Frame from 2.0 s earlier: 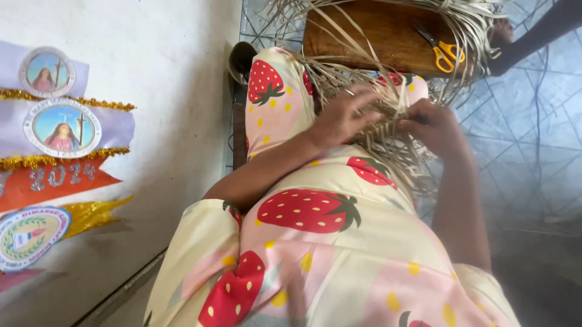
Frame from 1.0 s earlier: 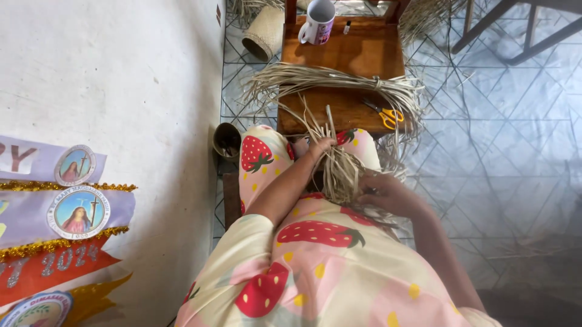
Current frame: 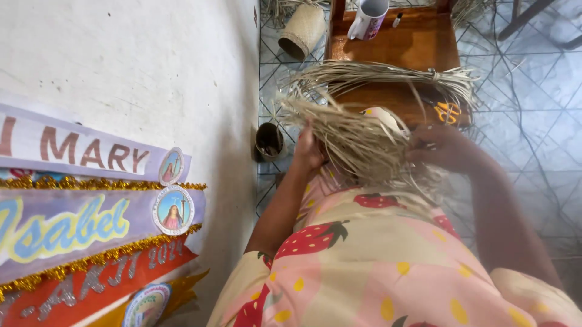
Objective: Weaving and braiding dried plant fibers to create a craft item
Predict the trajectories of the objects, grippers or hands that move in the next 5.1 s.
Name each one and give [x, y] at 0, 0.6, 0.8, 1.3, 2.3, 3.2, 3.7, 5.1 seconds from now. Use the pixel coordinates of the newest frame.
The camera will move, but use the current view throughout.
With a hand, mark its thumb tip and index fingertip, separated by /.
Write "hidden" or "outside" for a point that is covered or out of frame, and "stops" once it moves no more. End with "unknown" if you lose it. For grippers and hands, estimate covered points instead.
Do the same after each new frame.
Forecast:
partly woven straw piece with loose strands: [380, 156] [408, 167] [412, 170] [412, 172] [409, 164] [432, 166] [429, 167] [420, 167]
left hand: [309, 115]/[331, 122] [394, 167]/[402, 156] [405, 160]/[409, 152] [402, 169]/[404, 164] [398, 160]/[395, 159] [411, 159]/[408, 160] [413, 161]/[408, 162] [415, 171]/[410, 154]
right hand: [407, 157]/[410, 156] [412, 157]/[419, 155] [413, 164]/[421, 162] [415, 166]/[420, 155] [415, 173]/[417, 176] [483, 171]/[479, 181] [445, 185]/[436, 176] [420, 154]/[416, 151]

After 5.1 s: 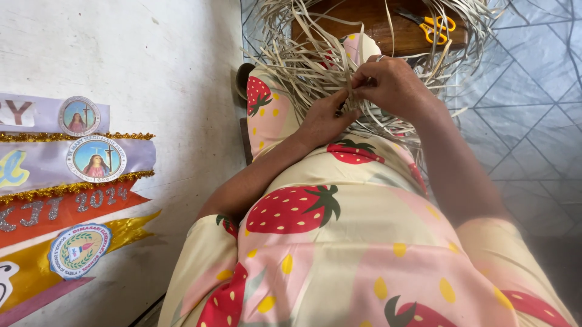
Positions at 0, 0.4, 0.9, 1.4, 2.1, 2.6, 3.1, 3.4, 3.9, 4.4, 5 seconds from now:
left hand: [358, 112]/[357, 92] [353, 119]/[357, 98] [354, 119]/[358, 93] [358, 106]/[358, 93] [354, 96]/[358, 95] [352, 99]/[356, 95] [353, 101]/[356, 97] [356, 104]/[361, 97] [361, 112]/[359, 106] [364, 102]/[359, 98] [357, 95]/[356, 97]
right hand: [358, 92]/[353, 88] [364, 90]/[354, 89] [354, 85]/[354, 81] [364, 93]/[364, 86] [368, 98]/[369, 90] [353, 103]/[364, 95] [363, 122]/[374, 111] [363, 118]/[374, 126] [374, 108]/[380, 112] [373, 97]/[375, 89] [366, 116]/[369, 110]

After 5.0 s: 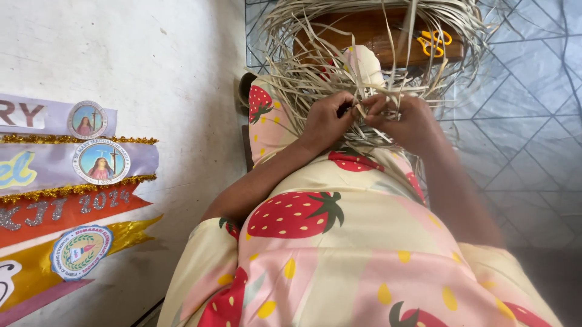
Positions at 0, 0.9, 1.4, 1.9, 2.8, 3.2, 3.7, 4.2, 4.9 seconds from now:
partly woven straw piece with loose strands: [362, 123] [358, 122] [367, 119] [366, 117] [358, 116] [372, 113] [359, 108] [362, 112] [373, 117]
left hand: [357, 104]/[356, 105] [357, 100]/[358, 97] [357, 110]/[356, 108] [361, 109]/[346, 116] [358, 100]/[337, 117] [358, 101]/[351, 89] [310, 40]/[314, 48] [308, 58]/[314, 63] [371, 105]/[371, 99]
right hand: [366, 124]/[369, 118] [365, 120]/[368, 115] [392, 100]/[392, 87] [353, 87]/[356, 83] [360, 127]/[370, 117] [444, 180]/[438, 185] [368, 130]/[381, 137] [391, 97]/[393, 90] [365, 83]/[368, 72]

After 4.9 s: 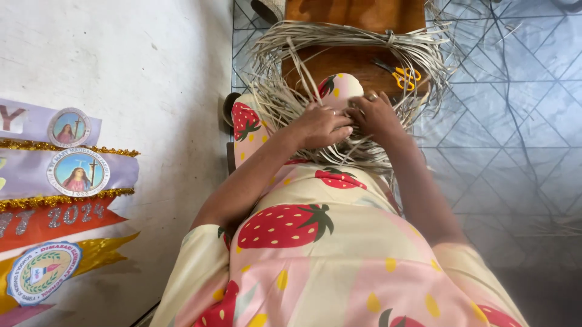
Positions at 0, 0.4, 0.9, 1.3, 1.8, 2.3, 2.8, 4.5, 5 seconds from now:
partly woven straw piece with loose strands: [353, 141] [357, 147] [335, 128] stops
knotted bundle of dried straw strips: [359, 36] [359, 36] [359, 36] [359, 36] [341, 29] [336, 33] [345, 33] [352, 33] [352, 33]
single long straw strip: hidden hidden hidden hidden [313, 65] [298, 64] [302, 82] [207, 74] [215, 13]
left hand: [353, 130]/[353, 124] [362, 124]/[369, 99] [302, 214]/[325, 194] [366, 59]/[395, 37] [306, 91]/[303, 96] [279, 74]/[283, 59] [287, 53]/[288, 53] [51, 152]/[59, 162] [294, 28]/[301, 15]
right hand: [348, 109]/[350, 100] [388, 144]/[386, 147] [372, 95]/[374, 90] [375, 95]/[370, 91] [380, 61]/[387, 32] [388, 55]/[388, 30] [387, 53]/[390, 33] outside [566, 57]/[579, 25]

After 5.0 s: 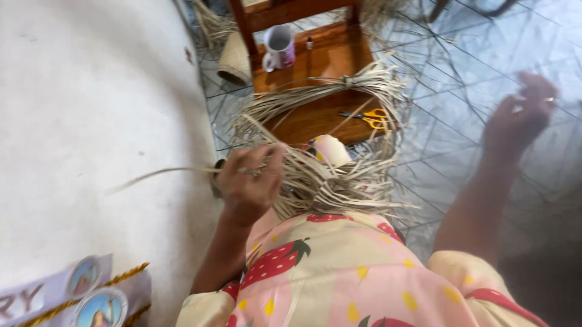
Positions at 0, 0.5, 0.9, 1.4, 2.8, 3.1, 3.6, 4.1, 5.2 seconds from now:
single long straw strip: [209, 170] [343, 160] [339, 129] [360, 133] [384, 130] [414, 126] [313, 162] [322, 163] [329, 132]
left hand: [279, 161]/[282, 148] [343, 145]/[343, 140] [171, 119]/[175, 116] [338, 164]/[343, 140] [257, 148]/[255, 150] [271, 155]/[270, 153] [271, 161]/[271, 159] [315, 167]/[325, 160] [265, 172]/[270, 170]
right hand: [507, 104]/[508, 80] [358, 174]/[356, 174] [422, 146]/[421, 140] [338, 143]/[342, 135] [421, 125]/[416, 122] [404, 127]/[404, 115] [331, 170]/[332, 171] [326, 174]/[323, 176] [379, 127]/[377, 114]

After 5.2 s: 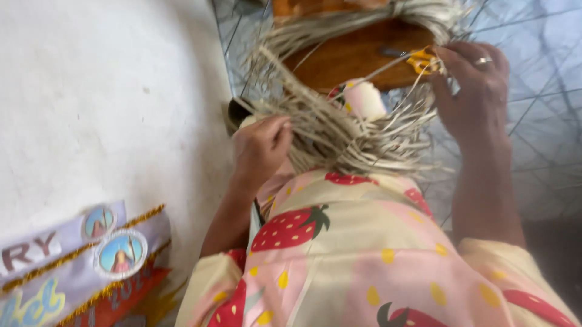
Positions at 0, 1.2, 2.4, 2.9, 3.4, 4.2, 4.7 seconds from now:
knotted bundle of dried straw strips: [359, 16] [359, 16] [359, 16] [380, 6] outside outside [328, 24]
single long straw strip: [368, 78] [334, 140] [347, 49] [351, 70] [337, 64] [347, 63] [349, 71]
left hand: [284, 126]/[290, 122] [282, 151]/[285, 155] [328, 48]/[330, 41] [362, 24]/outside [307, 5]/outside [334, 28]/[352, 4] [319, 57]/[337, 29]
right hand: [436, 75]/[437, 56] [383, 131]/[375, 124] [364, 80]/[368, 92] [362, 79]/[373, 91] [363, 80]/[373, 91] [364, 78]/[371, 88] [363, 76]/[369, 86]

